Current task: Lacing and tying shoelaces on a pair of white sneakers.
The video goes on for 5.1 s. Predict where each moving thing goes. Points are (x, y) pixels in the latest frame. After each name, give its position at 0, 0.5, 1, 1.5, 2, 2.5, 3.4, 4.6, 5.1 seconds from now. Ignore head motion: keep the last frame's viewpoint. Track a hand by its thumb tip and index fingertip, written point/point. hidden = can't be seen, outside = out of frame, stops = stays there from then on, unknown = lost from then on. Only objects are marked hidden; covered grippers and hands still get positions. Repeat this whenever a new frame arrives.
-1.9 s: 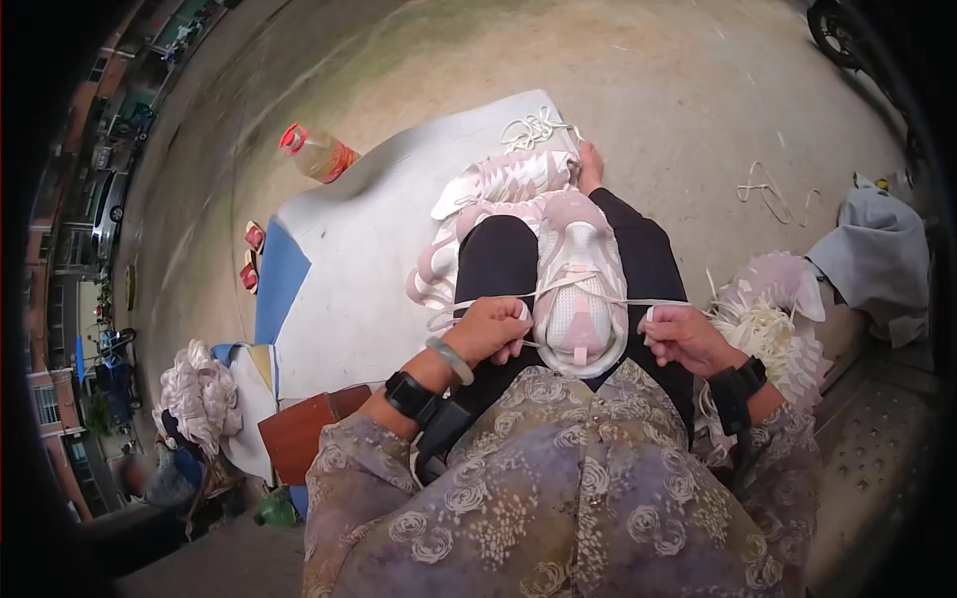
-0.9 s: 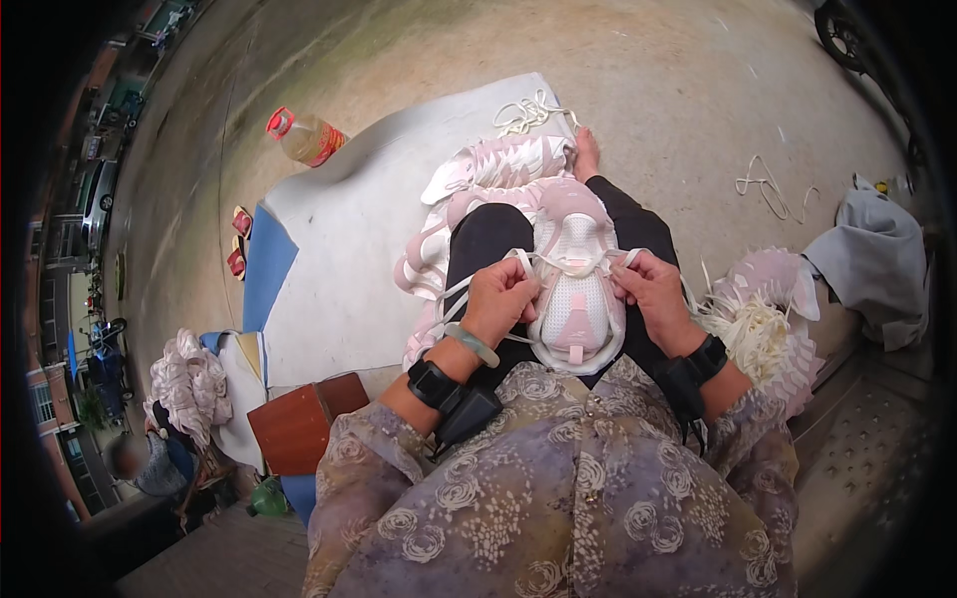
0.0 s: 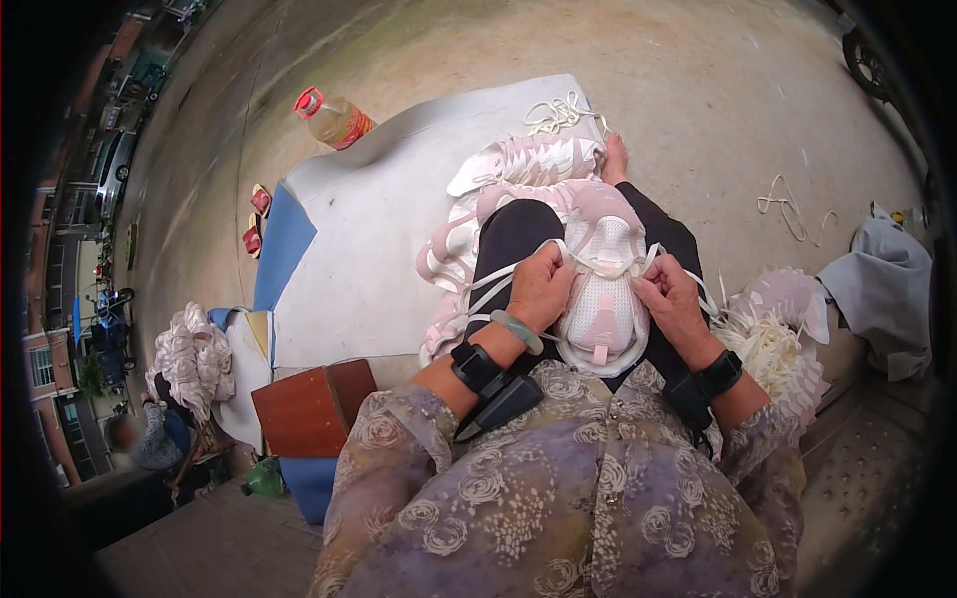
left hand: (571, 263)/(568, 274) (576, 267)/(568, 270) (592, 269)/(583, 272) (597, 300)/(580, 279) (583, 281)/(584, 277) (590, 296)/(575, 295) (575, 269)/(578, 258) (567, 242)/(576, 239) (578, 269)/(576, 262)
right hand: (635, 283)/(647, 280) (628, 354)/(652, 286) (642, 348)/(647, 283) (619, 297)/(619, 289) (592, 282)/(598, 279) (757, 372)/(760, 374) (651, 312)/(651, 294) (682, 320)/(685, 325) (696, 366)/(710, 357)

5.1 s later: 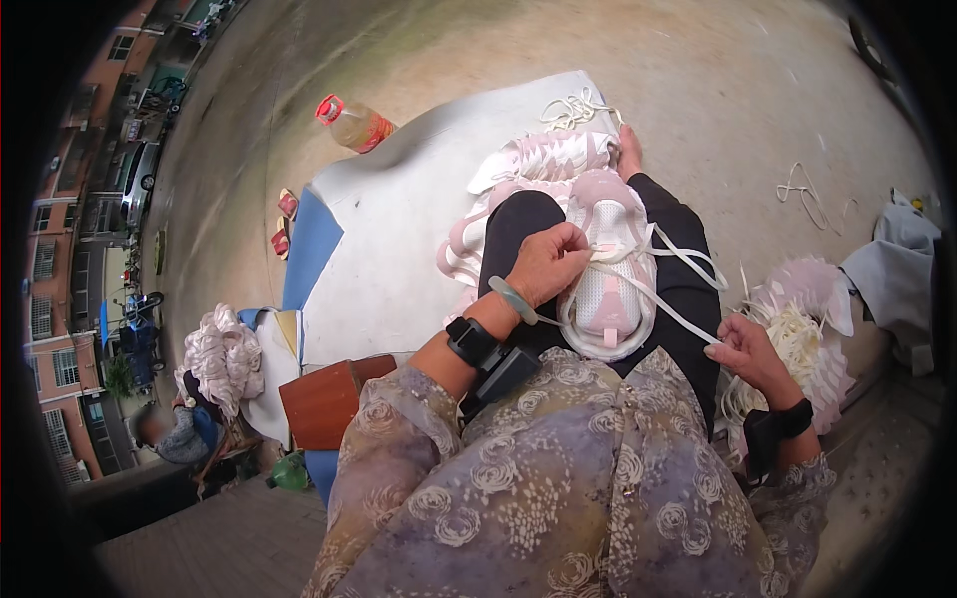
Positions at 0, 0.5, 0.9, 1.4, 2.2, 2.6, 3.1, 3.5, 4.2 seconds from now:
white shoelace: (607, 260) (602, 258) (625, 267) (635, 262) (643, 268) (601, 262) stops
left hand: (586, 255)/(585, 249) (573, 270)/(572, 245) (603, 275)/(608, 263) (622, 270)/(623, 267) (628, 275)/(621, 272) (373, 342)/(369, 346) (521, 279)/(523, 270) (588, 286)/(588, 266) (543, 312)/(530, 313)
right hand: (709, 352)/(724, 344) (726, 361)/(737, 357) (687, 313)/(698, 302) (640, 292)/(646, 251) (648, 284)/(650, 239) (638, 290)/(655, 241) (640, 270)/(635, 248) (636, 270)/(637, 261) (628, 259)/(637, 257)

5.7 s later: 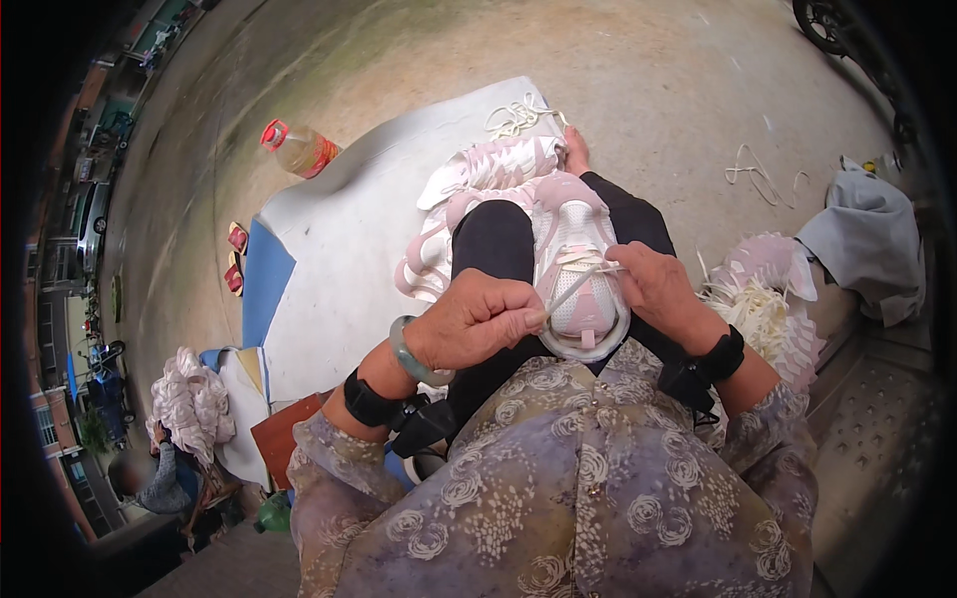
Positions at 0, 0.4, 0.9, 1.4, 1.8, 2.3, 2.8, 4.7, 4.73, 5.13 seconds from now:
left hand: (534, 313)/(527, 324) (422, 311)/(417, 323) (535, 297)/(546, 278) (388, 306)/(389, 303) (282, 304)/(284, 311) (531, 287)/(532, 304) (532, 268)/(545, 275) (538, 260)/(534, 257) (538, 260)/(534, 257) (545, 265)/(538, 263)
right hand: (621, 275)/(614, 260) (652, 279)/(648, 273) (735, 286)/(734, 279) (811, 309)/(811, 300) (831, 282)/(826, 282) (636, 281)/(630, 292) (614, 260)/(609, 255) (620, 274)/(618, 266) stops

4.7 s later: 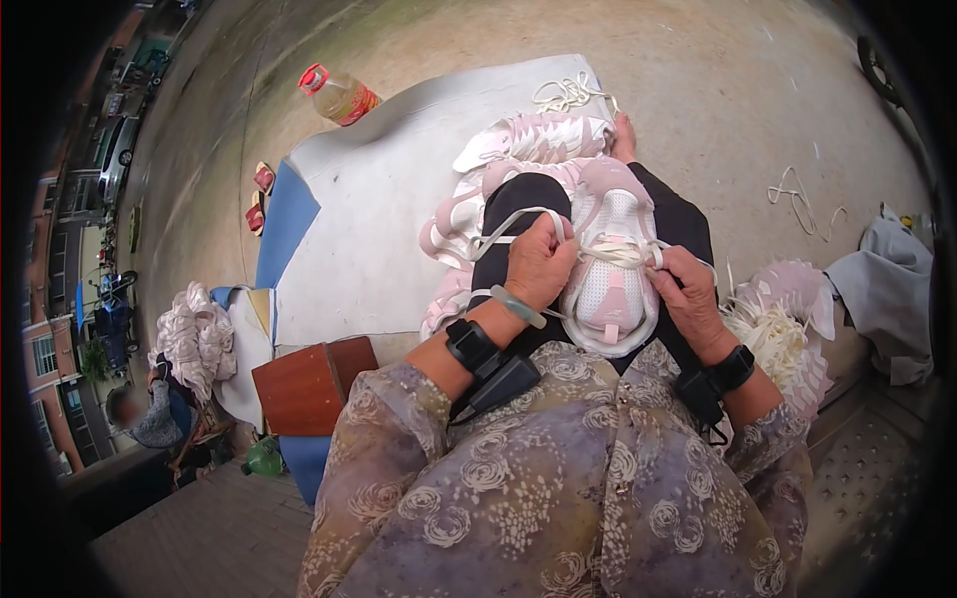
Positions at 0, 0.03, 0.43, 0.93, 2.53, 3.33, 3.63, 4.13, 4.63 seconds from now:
left hand: (573, 242)/(569, 239) (573, 243)/(569, 239) (579, 249)/(573, 246) (584, 262)/(558, 243) (648, 300)/(643, 308) (587, 279)/(586, 275) (600, 286)/(600, 279) (604, 280)/(605, 273) (596, 264)/(594, 258)
right hand: (654, 273)/(654, 264) (654, 274)/(654, 264) (654, 274)/(653, 263) (671, 264)/(677, 259) (672, 310)/(680, 308) (644, 294)/(641, 275) (648, 289)/(644, 272) (643, 287)/(643, 270) (660, 273)/(662, 265)

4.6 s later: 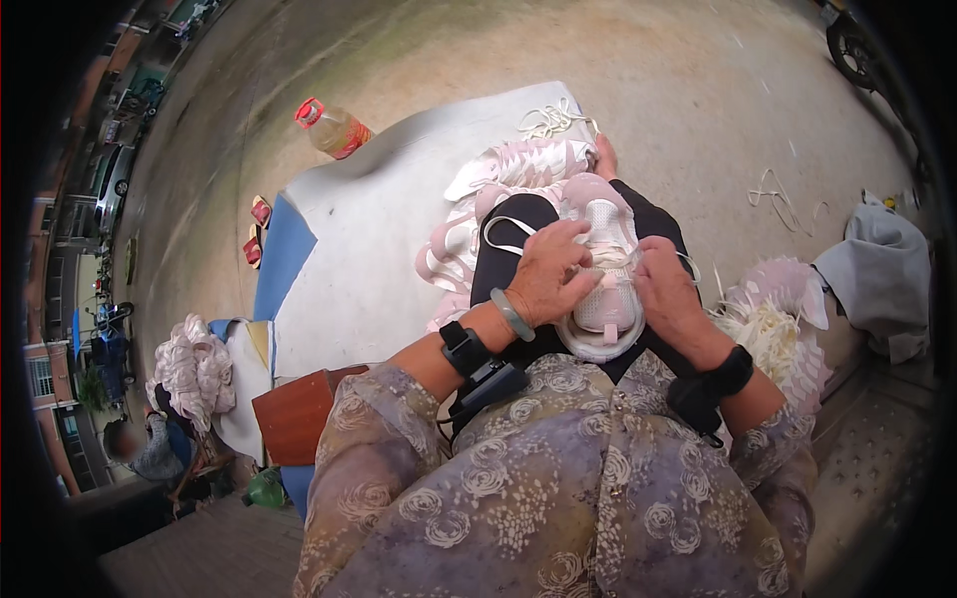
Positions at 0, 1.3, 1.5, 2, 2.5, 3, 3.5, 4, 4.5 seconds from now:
left hand: (585, 272)/(582, 266) (454, 197)/(463, 186) (482, 207)/(489, 199) (558, 268)/(555, 265) (563, 271)/(557, 252) (566, 271)/(562, 252) (604, 276)/(604, 274) stops
right hand: (646, 275)/(647, 267) (654, 292)/(655, 293) (704, 306)/(704, 306) (771, 368)/(772, 360) (628, 296)/(635, 282) (651, 306)/(654, 295) (618, 307)/(631, 260) (617, 254)/(621, 267) (623, 255)/(624, 261)

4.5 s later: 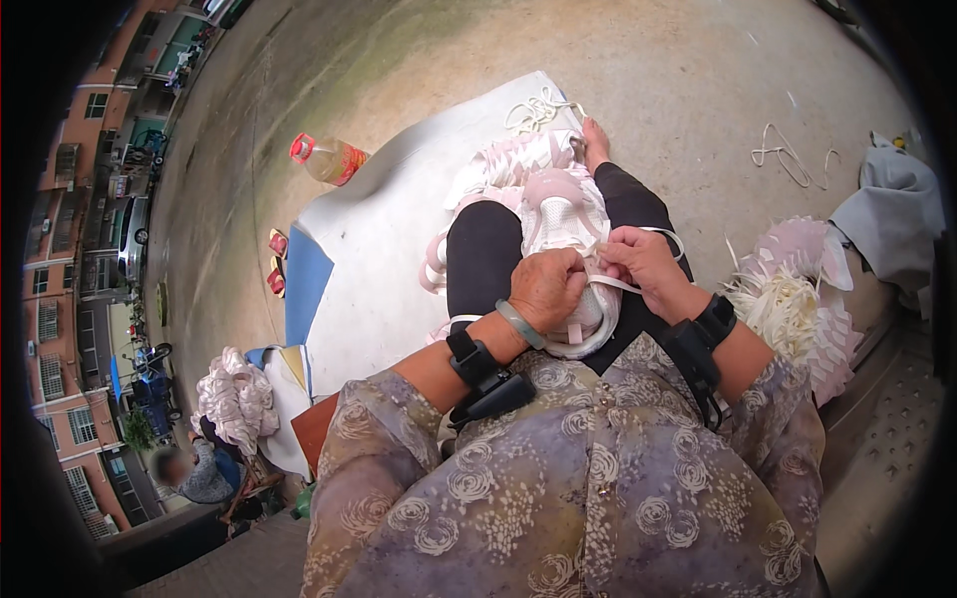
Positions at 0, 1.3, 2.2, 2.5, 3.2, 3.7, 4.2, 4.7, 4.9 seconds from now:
white shoelace: (592, 266) (604, 266) (573, 257) (571, 267) (575, 264) (571, 265) (571, 268) (572, 271) (583, 269)
left hand: (579, 275)/(578, 270) (596, 275)/(593, 267) (470, 292)/(466, 294) (372, 351)/(371, 350) (536, 293)/(528, 290) (537, 293)/(530, 291) (537, 294)/(531, 293) (494, 320)/(484, 321) (514, 325)/(504, 328)
right hand: (599, 247)/(601, 253) (613, 279)/(608, 263) (614, 283)/(612, 260) (616, 290)/(612, 268) (612, 268)/(613, 260) (607, 262)/(607, 259) (605, 259)/(607, 270) (615, 296)/(611, 266) (633, 291)/(629, 266)

